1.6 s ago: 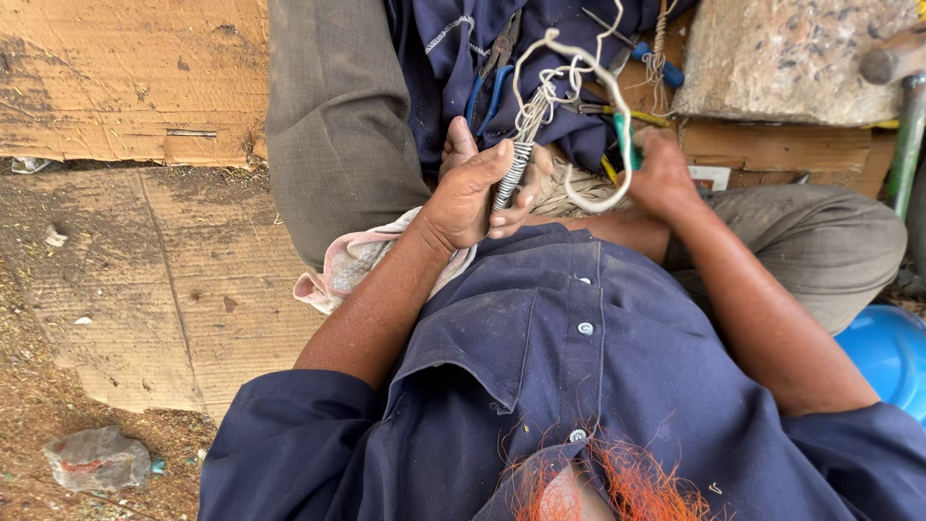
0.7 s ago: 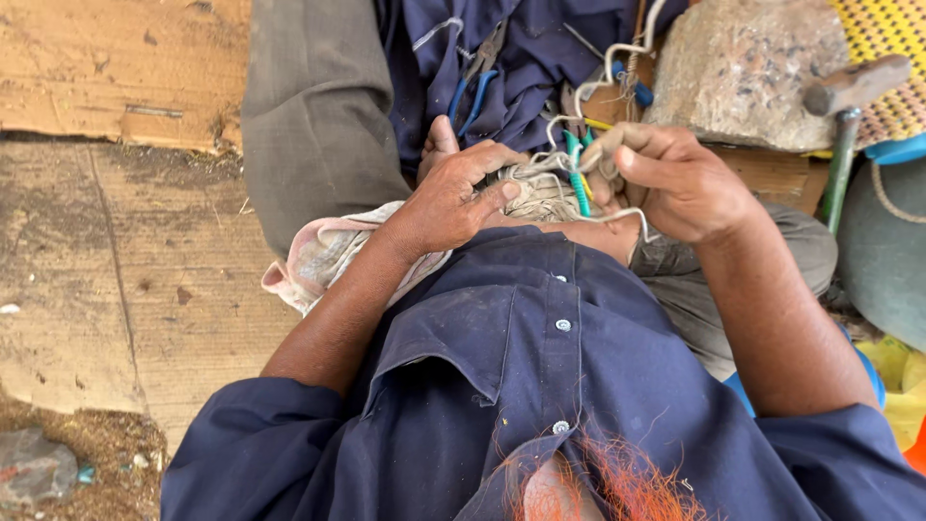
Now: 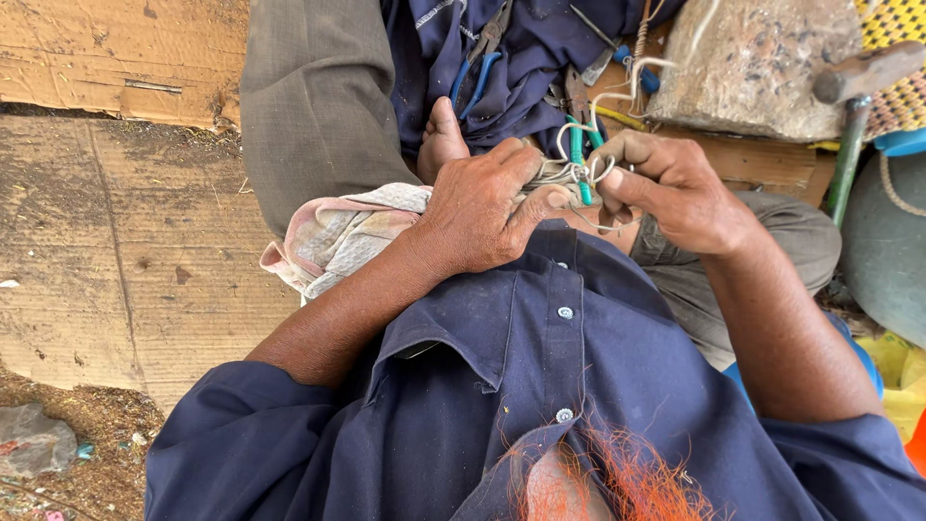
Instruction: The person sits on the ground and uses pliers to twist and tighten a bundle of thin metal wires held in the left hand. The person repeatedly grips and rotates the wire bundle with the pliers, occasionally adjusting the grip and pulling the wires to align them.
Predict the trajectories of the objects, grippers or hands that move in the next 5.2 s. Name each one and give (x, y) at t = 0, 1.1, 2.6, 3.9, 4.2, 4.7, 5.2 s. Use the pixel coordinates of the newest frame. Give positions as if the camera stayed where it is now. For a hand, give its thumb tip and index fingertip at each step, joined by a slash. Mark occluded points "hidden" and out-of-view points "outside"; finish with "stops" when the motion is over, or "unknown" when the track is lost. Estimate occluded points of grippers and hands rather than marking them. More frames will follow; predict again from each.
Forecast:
bundle of thin metal wires: (557, 175) (572, 214) (514, 172) (517, 180) (516, 178) (505, 163) (506, 158)
green-handled pliers: (582, 130) (582, 130) (648, 225) (637, 180) (641, 176) (635, 203) (623, 193)
left hand: (564, 195)/(539, 172) (568, 227)/(559, 237) (520, 201)/(495, 173) (512, 197)/(480, 211) (507, 194)/(475, 202) (505, 184)/(499, 164) (503, 178)/(491, 176)
right hand: (604, 177)/(593, 182) (615, 206)/(612, 208) (637, 281)/(626, 232) (685, 216)/(677, 193) (706, 216)/(678, 178) (658, 246)/(644, 196) (647, 238)/(645, 193)

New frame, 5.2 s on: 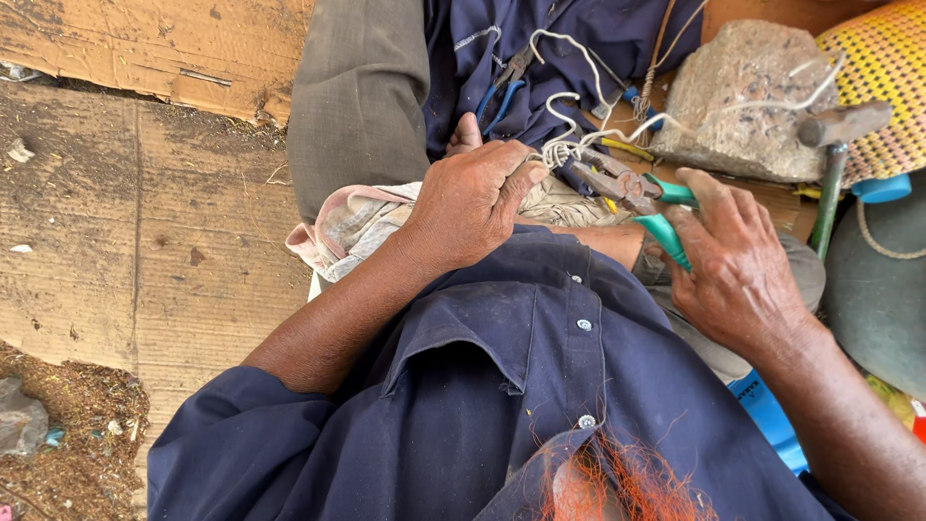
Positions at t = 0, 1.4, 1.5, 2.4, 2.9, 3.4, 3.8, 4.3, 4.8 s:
bundle of thin metal wires: (544, 156) (533, 175) (535, 179) (554, 159) (562, 158) (573, 163) (585, 140) (596, 154) (589, 167)
green-handled pliers: (647, 198) (630, 192) (627, 200) (624, 165) (617, 148) (616, 148) (641, 154) (662, 211) (684, 185)
left hand: (540, 173)/(526, 173) (531, 183)/(518, 205) (533, 183)/(523, 209) (550, 162)/(539, 177) (565, 154)/(555, 175) (576, 161)/(567, 176) (580, 134)/(570, 153) (591, 152)/(579, 180) (587, 168)/(572, 198)
right hand: (663, 244)/(664, 203) (695, 205)/(717, 213) (682, 229)/(692, 232) (678, 207)/(650, 176) (669, 173)/(673, 167) (669, 169)/(691, 163) (678, 197)/(684, 192) (655, 276)/(659, 236) (705, 237)/(694, 204)

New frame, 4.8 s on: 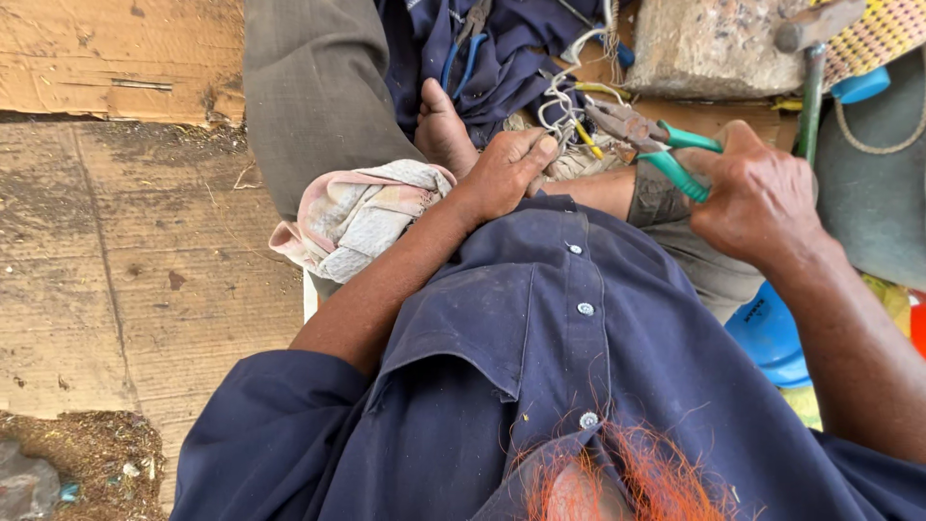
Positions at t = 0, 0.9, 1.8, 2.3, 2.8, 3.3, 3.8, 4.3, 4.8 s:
bundle of thin metal wires: (556, 137) (518, 140) (534, 161) (536, 155) (528, 168) (538, 165) (543, 159) (503, 129) (470, 113)
green-handled pliers: (658, 143) (617, 133) (626, 126) (665, 180) (657, 218) (657, 204) (661, 194) (605, 169) (551, 182)
left hand: (553, 140)/(543, 172) (515, 140)/(519, 181) (546, 172)/(531, 169) (543, 163)/(530, 185) (528, 140)/(539, 184) (538, 162)/(550, 175) (543, 170)/(551, 148) (505, 156)/(530, 112) (480, 136)/(493, 85)
right hand: (686, 197)/(671, 162) (649, 178)/(649, 161) (716, 172)/(718, 138) (735, 241)/(704, 201) (690, 272)/(681, 248) (686, 256)/(679, 238) (667, 251)/(662, 206) (613, 210)/(624, 196) (567, 194)/(567, 180)

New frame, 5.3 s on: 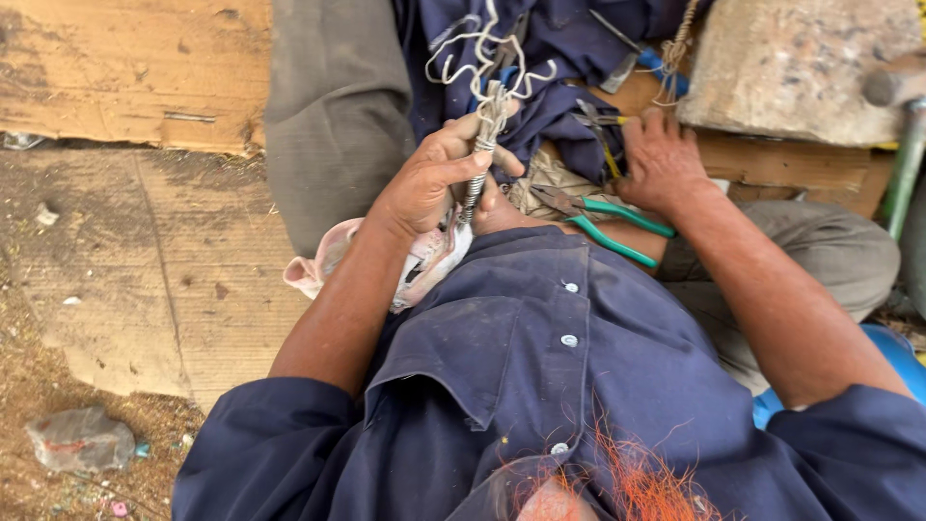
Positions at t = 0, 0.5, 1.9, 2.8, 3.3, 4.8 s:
bundle of thin metal wires: (485, 142) (483, 146) (484, 158) (518, 174) (521, 175) (529, 150)
yellow-handled cutting pliers: (605, 133) (623, 145) (684, 188) (587, 189) (579, 188) (576, 176)
left hand: (489, 155)/(516, 106) (481, 152)/(513, 111) (497, 161)/(511, 138) (517, 142)/(553, 177) (538, 179)/(533, 177) (545, 162)/(532, 162)
right hand: (615, 189)/(634, 130) (646, 168)/(656, 158) (692, 214)/(714, 180) (590, 211)/(619, 186) (585, 210)/(615, 183) (606, 196)/(611, 179)

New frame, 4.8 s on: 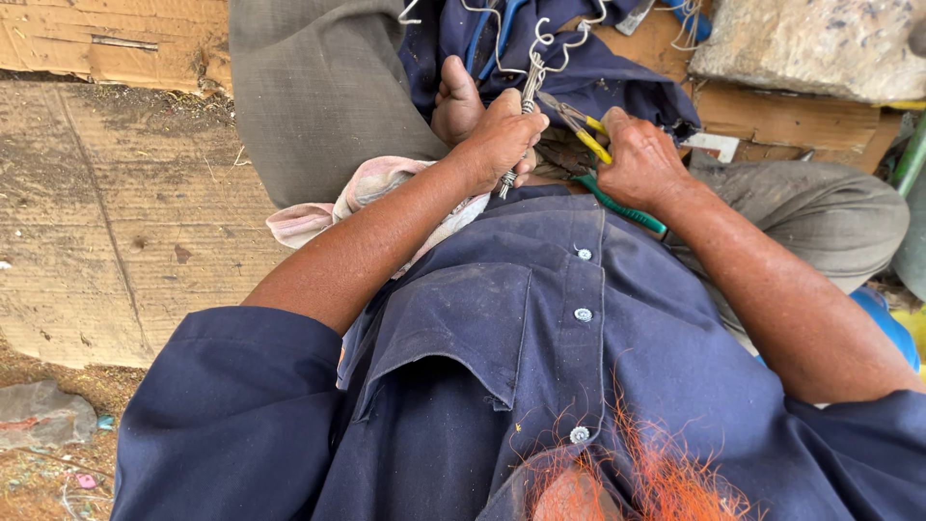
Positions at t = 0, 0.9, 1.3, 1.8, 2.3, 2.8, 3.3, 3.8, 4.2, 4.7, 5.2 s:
bundle of thin metal wires: (528, 101) (535, 92) (547, 94) (554, 101) (553, 108) (554, 112) (558, 111) (558, 113) (558, 113) (560, 108) (558, 103)
yellow-handled cutting pliers: (584, 130) (597, 140) (610, 151) (616, 146) (618, 144) (618, 140) (618, 144) (610, 152) stops
left hand: (545, 116)/(531, 115) (554, 118)/(543, 97) (558, 119)/(560, 96) (566, 128)/(568, 105) (562, 134)/(560, 110) (566, 141)/(556, 100) (565, 143)/(554, 107) (565, 142)/(551, 111) (566, 140)/(551, 113) (567, 134)/(551, 104) (582, 134)/(557, 123)
right hand: (608, 155)/(615, 137) (587, 185)/(600, 168) (601, 184)/(629, 164) (606, 179)/(634, 159) (608, 179)/(637, 158) (611, 171)/(648, 146) (601, 178)/(634, 161) (592, 190)/(621, 174) (594, 202)/(608, 183) (588, 197)/(600, 187) (594, 201)/(607, 185)

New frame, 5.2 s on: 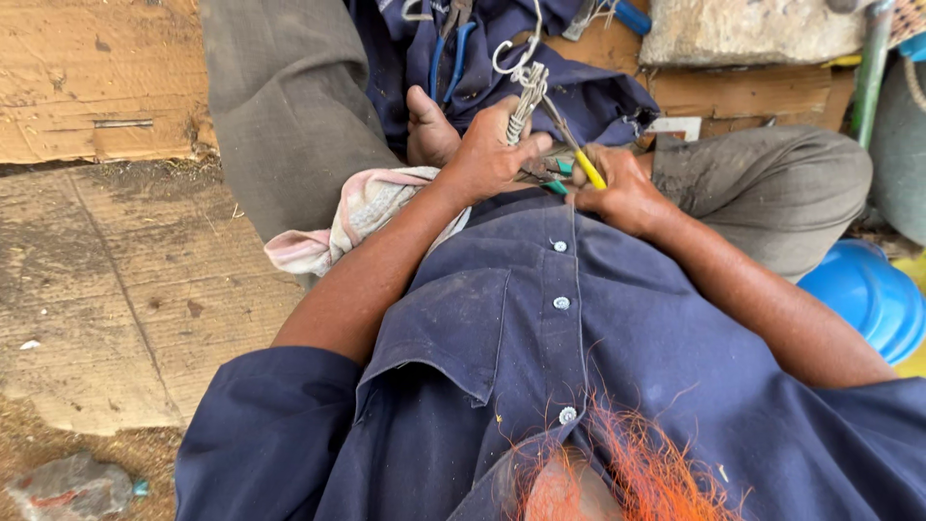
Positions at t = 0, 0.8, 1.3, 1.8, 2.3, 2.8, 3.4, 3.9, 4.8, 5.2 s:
bundle of thin metal wires: (521, 116) (522, 89) (512, 69) (511, 71) (520, 98) (520, 94) (508, 105) (515, 119) (515, 130) (513, 132)
yellow-handled cutting pliers: (580, 155) (582, 125) (606, 106) (619, 101) (586, 121) (553, 130) (586, 139) (583, 146) stops
left hand: (548, 140)/(524, 134) (534, 106)/(520, 89) (514, 82)/(519, 94) (514, 87)/(514, 102) (519, 92)/(536, 107) (519, 93)/(530, 105) (505, 104)/(538, 102) (506, 104)/(531, 117) (504, 102)/(534, 128) (503, 102)/(527, 131)
right hand: (573, 202)/(584, 184) (572, 176)/(583, 168) (591, 138)/(588, 131) (617, 149)/(600, 129) (588, 176)/(571, 175) (559, 169)/(551, 194) (571, 175)/(585, 155) (574, 173)/(591, 134) (573, 168)/(596, 136) (570, 177)/(591, 140)

